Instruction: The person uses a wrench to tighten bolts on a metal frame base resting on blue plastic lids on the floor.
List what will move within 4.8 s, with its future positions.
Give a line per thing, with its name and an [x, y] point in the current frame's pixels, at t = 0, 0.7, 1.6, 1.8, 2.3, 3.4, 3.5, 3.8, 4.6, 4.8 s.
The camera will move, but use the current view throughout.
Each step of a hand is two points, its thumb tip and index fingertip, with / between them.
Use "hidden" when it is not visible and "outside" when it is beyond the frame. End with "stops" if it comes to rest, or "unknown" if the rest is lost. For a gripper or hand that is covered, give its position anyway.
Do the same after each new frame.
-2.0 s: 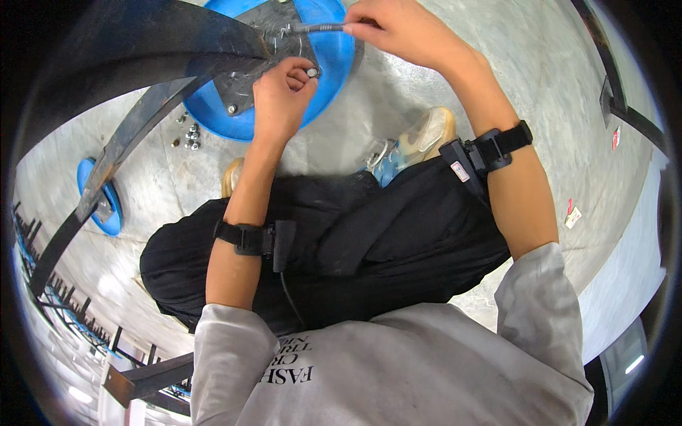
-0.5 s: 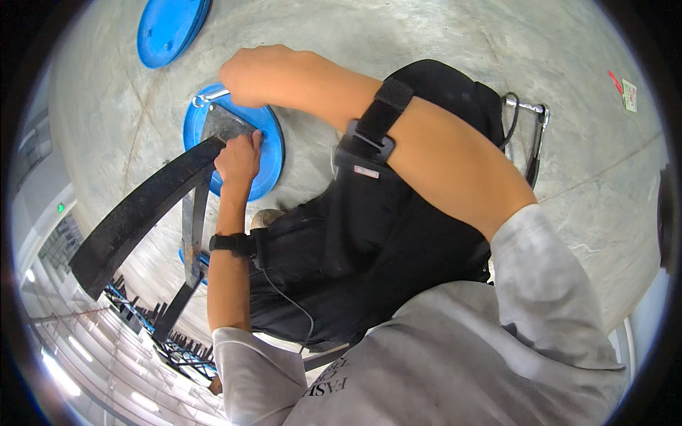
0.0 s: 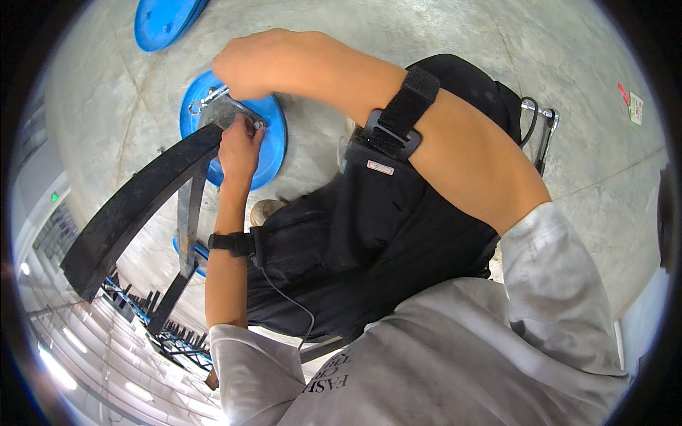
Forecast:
silver combination wrench: [216, 95] [248, 81] [281, 139] [281, 147] [280, 149] [280, 148] [279, 150] [280, 151] [277, 159] [284, 159]
silver hex bolt: [258, 125] [254, 161] [231, 205] [234, 200] hidden hidden hidden [239, 197] hidden hidden
left hand: [262, 130]/[253, 126] [259, 165]/[252, 155] [231, 211]/[235, 202] [237, 205]/[237, 197] [218, 214]/[219, 210] [244, 204]/[241, 202] [248, 206]/[244, 205] [245, 206]/[244, 204] [201, 230]/[206, 236] [204, 206]/[210, 204]
right hand: [250, 85]/[247, 83] [263, 77]/[276, 74] [290, 134]/[299, 135] [289, 147]/[298, 148] [287, 152]/[296, 152] [287, 153]/[298, 155] [286, 153]/[298, 156] [286, 153]/[297, 156] [283, 162]/[293, 166] [285, 162]/[296, 163]

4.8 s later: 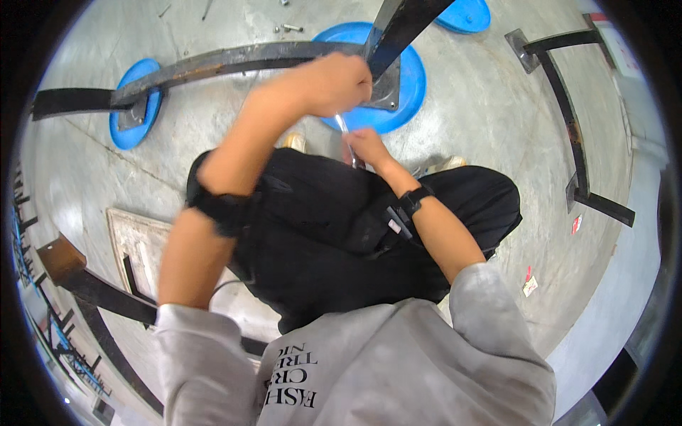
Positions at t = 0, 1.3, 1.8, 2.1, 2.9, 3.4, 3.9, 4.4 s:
silver combination wrench: [345, 131] [371, 96] [358, 123] [356, 122] [372, 95] [360, 121] [372, 105] [371, 108]
left hand: [361, 90]/[343, 91] [307, 98]/[308, 94] [314, 98]/[311, 92] [314, 98]/[312, 94] stops
right hand: [346, 134]/[345, 143] [380, 98]/[396, 104] [371, 136]/[368, 147] [363, 137]/[357, 146] [390, 100]/[398, 103] [371, 136]/[368, 144] [388, 117]/[391, 120] [389, 122]/[387, 128]

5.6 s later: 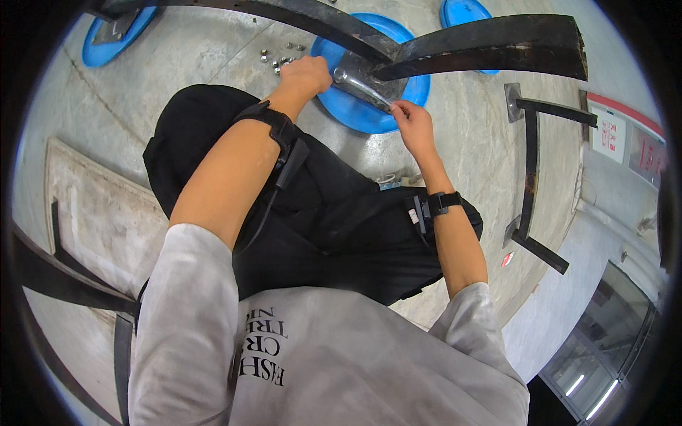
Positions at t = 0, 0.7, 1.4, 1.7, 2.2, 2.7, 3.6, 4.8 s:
silver combination wrench: [372, 94] [351, 113] [342, 116] [368, 100] [371, 95] [337, 117] [360, 105] [351, 106]
right hand: [395, 107]/[395, 107] [356, 132]/[348, 135] [347, 133]/[337, 138] [384, 116]/[384, 119] [383, 118]/[378, 125] [343, 134]/[336, 142] [373, 118]/[376, 126] [348, 115]/[344, 119]

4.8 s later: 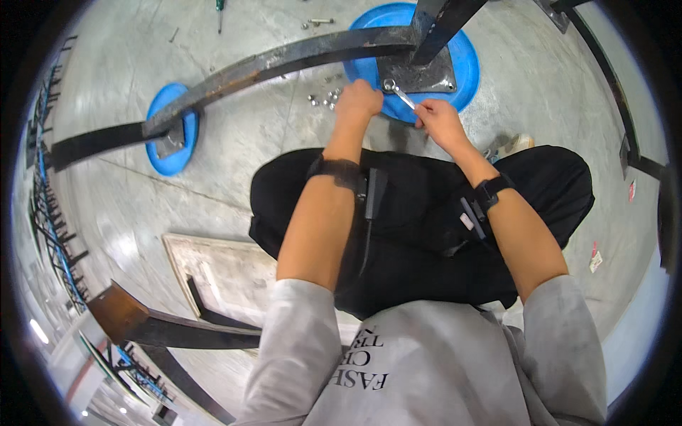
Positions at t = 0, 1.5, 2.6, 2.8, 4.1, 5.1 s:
silver combination wrench: [411, 104] [411, 113] [414, 109] [408, 117] stops

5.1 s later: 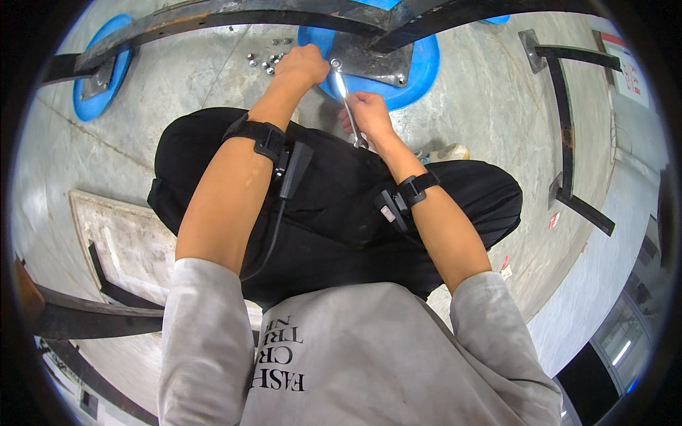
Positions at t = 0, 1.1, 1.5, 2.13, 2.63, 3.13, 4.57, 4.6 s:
silver combination wrench: [346, 100] [429, 82] [414, 71] [404, 66] [398, 65] [391, 67] stops
silver hex bolt: [336, 63] [321, 65] [308, 63] hidden hidden hidden [308, 64] [307, 64]
left hand: [320, 61]/[308, 69] [316, 75]/[321, 62] [316, 71]/[309, 63] [318, 62]/[296, 56] [314, 63]/[292, 56] [321, 66]/[299, 59] [311, 70]/[309, 59] [310, 71]/[308, 60]
right hand: [347, 96]/[343, 107] [438, 91]/[436, 98] [428, 77]/[425, 79] [421, 73]/[413, 69] [416, 70]/[407, 69] [409, 74]/[404, 75] stops

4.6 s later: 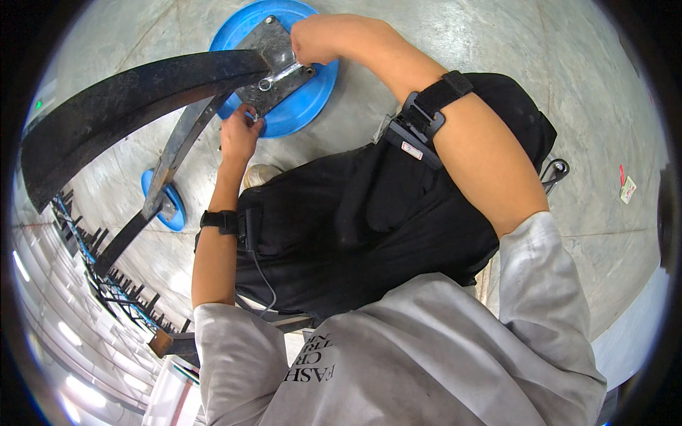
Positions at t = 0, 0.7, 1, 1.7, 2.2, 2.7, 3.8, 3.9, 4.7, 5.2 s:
silver combination wrench: [288, 70] [307, 66] [307, 69] [315, 33] [315, 15] [319, 18] [320, 20] [320, 20] outside outside
silver hex bolt: [254, 118] [225, 143] hidden hidden hidden hidden hidden hidden hidden hidden
silver hex bolt: [269, 20] [269, 20] [269, 20] [269, 20] [269, 20] [269, 20] [273, 22] [272, 23] [287, 26] [272, 26]
left hand: [260, 120]/[252, 115] [224, 142]/[224, 142] [223, 138]/[223, 137] [250, 135]/[244, 132] [346, 100]/[338, 62] [354, 83]/[319, 50] [352, 80]/[328, 50] [353, 82]/[334, 50] [355, 85]/[343, 54] [352, 82]/[328, 52]
right hand: [307, 59]/[311, 59] [319, 60]/[326, 61] [320, 58]/[326, 59] [332, 36]/[336, 37] [322, 17]/[325, 23] [327, 16]/[336, 24] [356, 23]/[327, 4] [353, 23]/[320, 6] outside outside

